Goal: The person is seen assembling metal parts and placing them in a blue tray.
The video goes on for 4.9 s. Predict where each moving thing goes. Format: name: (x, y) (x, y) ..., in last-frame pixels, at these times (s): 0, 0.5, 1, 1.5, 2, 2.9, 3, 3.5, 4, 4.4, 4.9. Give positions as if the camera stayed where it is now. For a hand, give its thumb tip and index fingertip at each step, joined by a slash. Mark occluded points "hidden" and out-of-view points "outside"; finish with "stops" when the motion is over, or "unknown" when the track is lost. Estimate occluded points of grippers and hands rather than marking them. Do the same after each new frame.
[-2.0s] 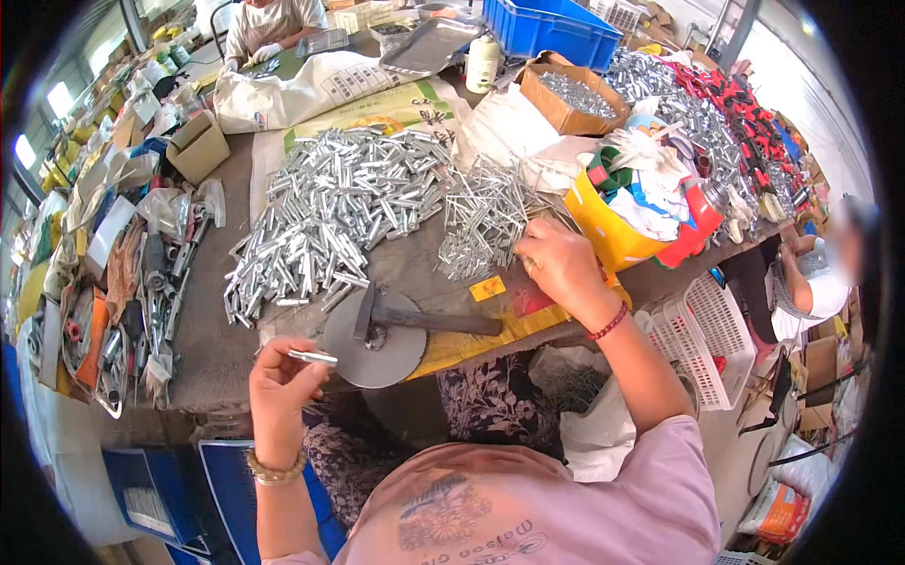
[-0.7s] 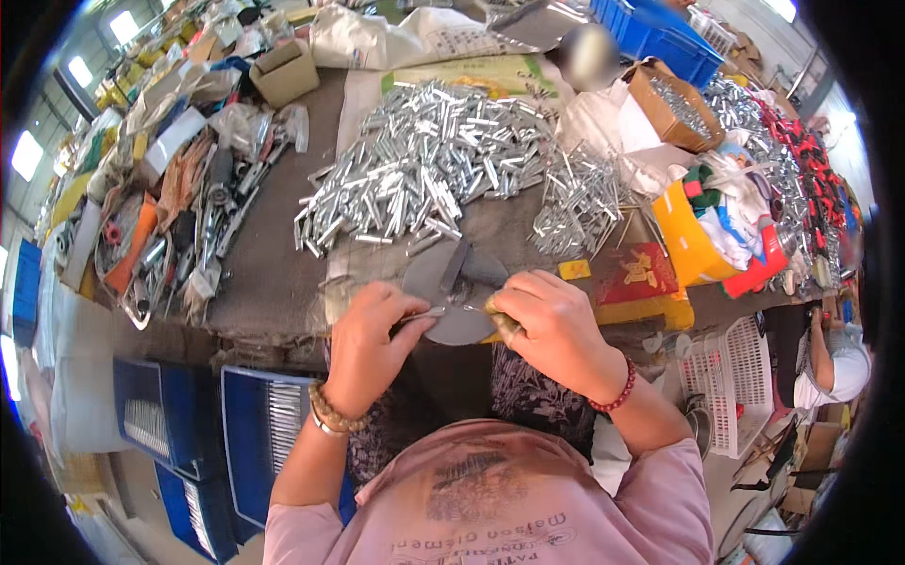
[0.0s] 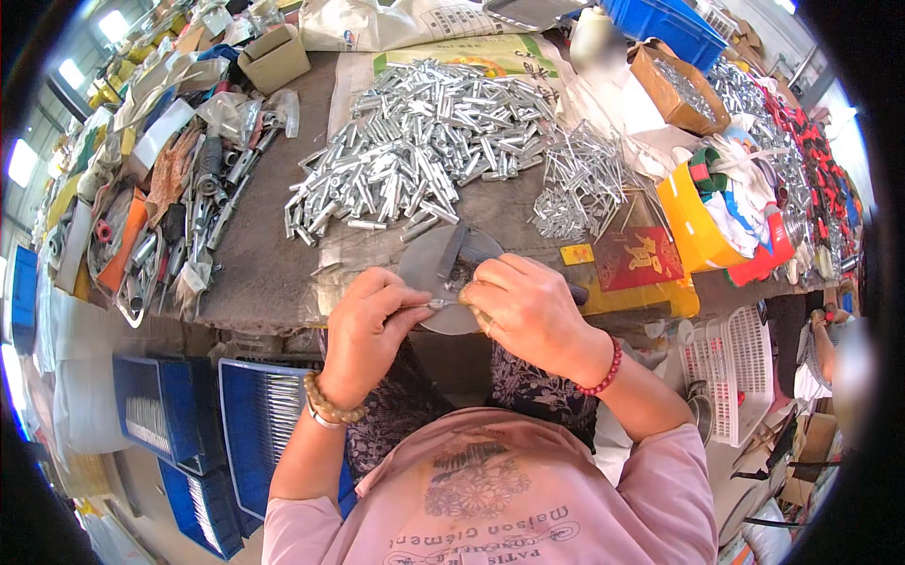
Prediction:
hammer: (467, 257) (467, 257) (467, 257) (467, 257) (467, 257) (467, 257) (467, 257) (492, 267) (485, 295) (495, 277) (499, 269)
thin metal pin: (452, 302) (469, 303) (473, 302) (475, 301) hidden hidden hidden (475, 298) (460, 298) (476, 304) (461, 342)
right hand: (482, 311)/(478, 306) (546, 260)/(545, 251) (559, 238)/(559, 229) (503, 283)/(495, 274) (460, 306)/(459, 294) (461, 305)/(453, 291) (468, 310)/(457, 291) (523, 297)/(508, 263) (537, 329)/(499, 295) (519, 304)/(495, 270) (477, 375)/(473, 355)

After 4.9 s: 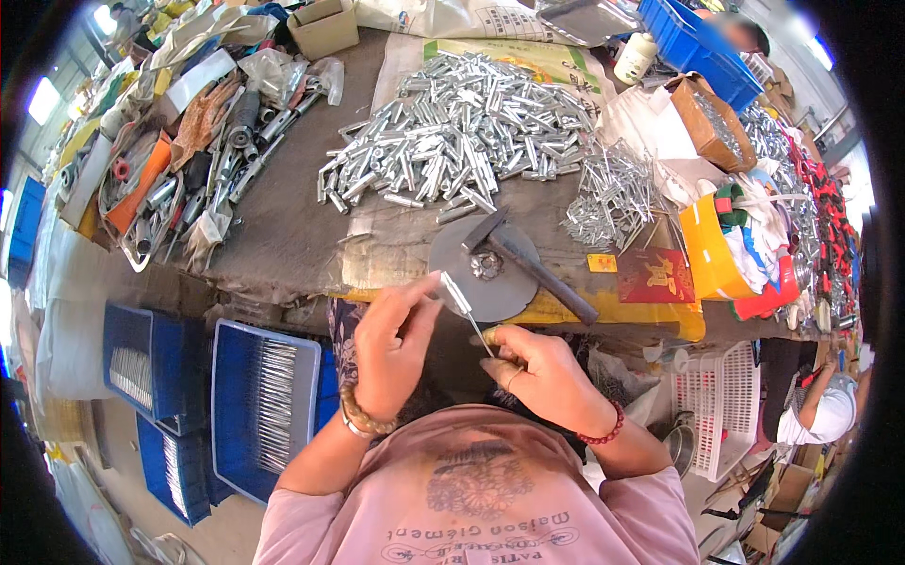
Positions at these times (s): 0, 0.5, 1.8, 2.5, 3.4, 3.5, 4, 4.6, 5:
silver metal sleeve: (455, 292) (425, 302) hidden hidden hidden hidden hidden hidden hidden
thin metal pin: (479, 333) (446, 350) hidden hidden hidden hidden hidden hidden hidden
silver metal sleeve: hidden hidden hidden (347, 191) (467, 279) (456, 276) (444, 282) (447, 290) (449, 292)
thin metal pin: hidden hidden hidden hidden (644, 252) (639, 254) (628, 258) (483, 292) (476, 293)
left hand: (438, 309)/(437, 276) (427, 330)/(395, 283) (229, 389)/(226, 391) (358, 200)/(350, 188) (463, 287)/(457, 273) (448, 287)/(444, 273) (440, 290)/(439, 275) (436, 297)/(439, 281) (435, 300)/(440, 282)
right hand: (489, 368)/(488, 348) (466, 385)/(453, 359) (460, 376)/(443, 359) (509, 377)/(499, 349) (652, 278)/(659, 251) (649, 285)/(655, 257) (641, 278)/(647, 263) (514, 313)/(514, 304) (510, 311)/(507, 302)

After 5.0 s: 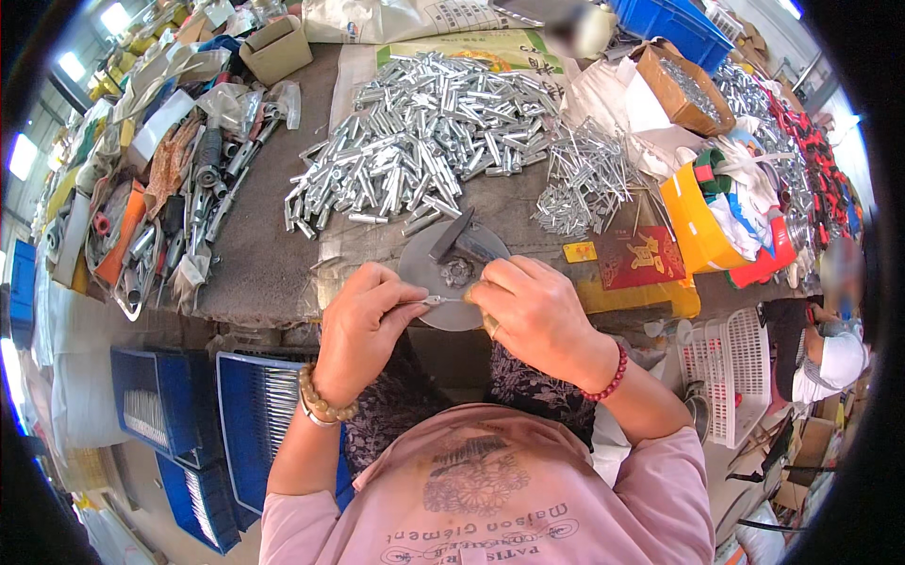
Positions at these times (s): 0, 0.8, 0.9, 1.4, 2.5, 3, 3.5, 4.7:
hammer: (475, 253) (475, 253) (475, 253) (475, 253) (475, 253) (475, 253) (475, 253) (485, 270)
thin metal pin: (452, 299) (446, 301) (450, 300) (469, 297) (473, 296) hidden hidden (470, 293)
right hand: (490, 313)/(484, 305) (473, 315)/(472, 310) (483, 308)/(483, 300) (591, 248)/(600, 241) (581, 248)/(585, 239) (460, 298)/(460, 292) (438, 314)/(439, 307) (516, 305)/(494, 268)

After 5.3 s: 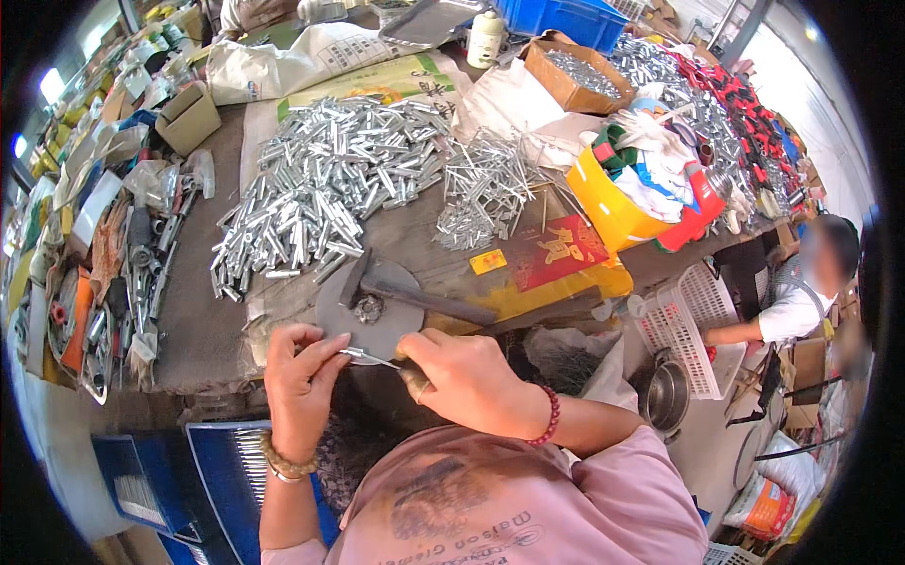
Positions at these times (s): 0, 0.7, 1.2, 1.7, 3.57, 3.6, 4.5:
silver metal sleeve: (349, 352) (358, 344) (293, 376) (237, 401) hidden hidden hidden
thin metal pin: (383, 363) (388, 386) (332, 426) (282, 435) hidden hidden hidden
left hand: (341, 357)/(339, 336) (360, 369)/(327, 332) (301, 390)/(277, 363) (240, 416)/(218, 395) (243, 506)/(247, 512) (229, 506)/(232, 508) (289, 313)/(291, 286)
right hand: (410, 372)/(410, 357) (400, 414)/(397, 387) (537, 282)/(522, 260) (534, 281)/(519, 262) (569, 268)/(551, 246) (559, 271)/(541, 250) (540, 249)/(531, 229)

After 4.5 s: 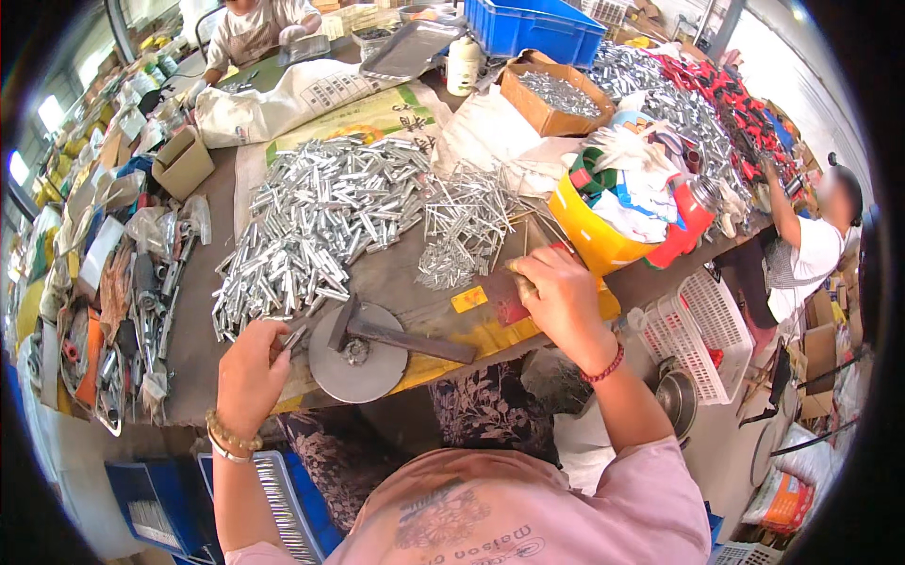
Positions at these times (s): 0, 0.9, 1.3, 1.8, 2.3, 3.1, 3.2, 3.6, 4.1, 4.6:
silver metal sleeve: (293, 339) (344, 375) (346, 376) (343, 379) (348, 373) (347, 376) (347, 376) (347, 377) (354, 374) hidden
thin metal pin: hidden (495, 290) (398, 360) (372, 370) (369, 367) (384, 360) (384, 361) (383, 361) (387, 360) hidden
left hand: (287, 353)/(287, 329) (341, 384)/(340, 370) stops
right hand: (524, 280)/(513, 262) (523, 305)/(511, 285) (442, 355)/(432, 348) (409, 373)/(407, 371) (405, 361)/(398, 361) (466, 288)/(460, 275) (460, 287)/(454, 275) (463, 290)/(459, 278) (436, 297)/(434, 292) (355, 368)/(321, 351)

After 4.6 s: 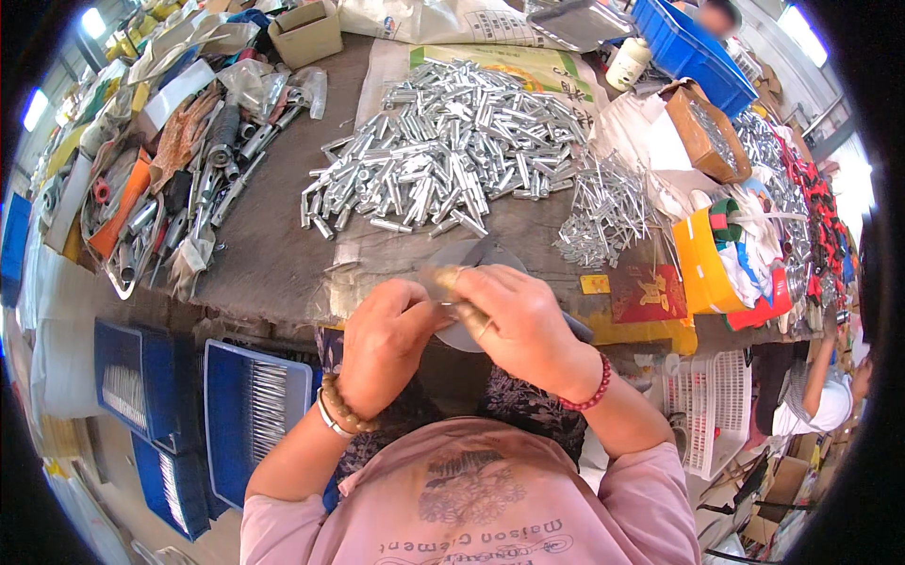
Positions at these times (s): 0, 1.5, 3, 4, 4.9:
hammer: (484, 256) (521, 287) stops
silver metal sleeve: hidden (453, 311) (446, 331) hidden hidden
thin metal pin: hidden (493, 314) (457, 375) hidden hidden
left hand: (437, 324)/(443, 311) (437, 321)/(440, 303) (437, 353)/(416, 303) (267, 458)/(256, 460) (281, 256)/(284, 245)
right hand: (467, 310)/(443, 280) (539, 314)/(527, 276) (461, 408)/(456, 387) (495, 344)/(486, 324) (479, 383)/(461, 364)

